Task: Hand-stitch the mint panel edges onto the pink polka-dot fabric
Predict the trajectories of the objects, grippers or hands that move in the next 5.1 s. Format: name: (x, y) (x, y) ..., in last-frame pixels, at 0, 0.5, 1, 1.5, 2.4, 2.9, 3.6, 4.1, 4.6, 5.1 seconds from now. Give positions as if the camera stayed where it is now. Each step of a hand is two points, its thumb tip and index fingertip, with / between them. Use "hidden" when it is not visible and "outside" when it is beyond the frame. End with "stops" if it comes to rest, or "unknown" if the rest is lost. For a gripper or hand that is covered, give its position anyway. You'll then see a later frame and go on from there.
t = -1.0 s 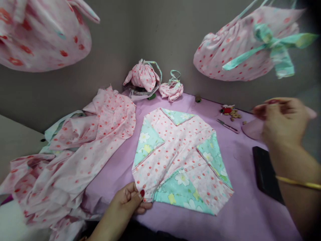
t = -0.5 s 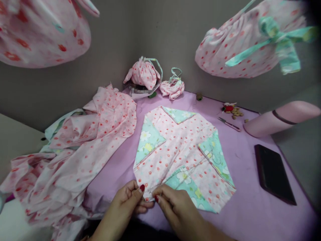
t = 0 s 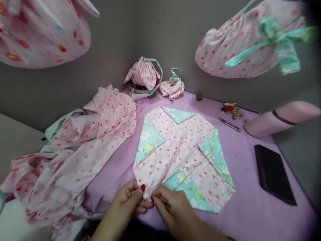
sewing needle with thread: (150, 197) (150, 198) (149, 196) (149, 196) (148, 193) (145, 189) (199, 138) (215, 125) (232, 112) (150, 194)
left hand: (150, 187)/(148, 189) (150, 187)/(148, 188) (150, 187)/(147, 194) (150, 187)/(152, 191) (151, 189)/(151, 193) (153, 192)/(151, 198) (149, 185)/(149, 183) (150, 185)/(150, 183) (149, 185)/(148, 182) (149, 186)/(146, 185)
right hand: (156, 198)/(153, 205) (156, 197)/(152, 203) (155, 198)/(150, 201) (155, 197)/(150, 202) (153, 194)/(150, 192) (148, 191)/(146, 193) (199, 133)/(204, 135) unknown

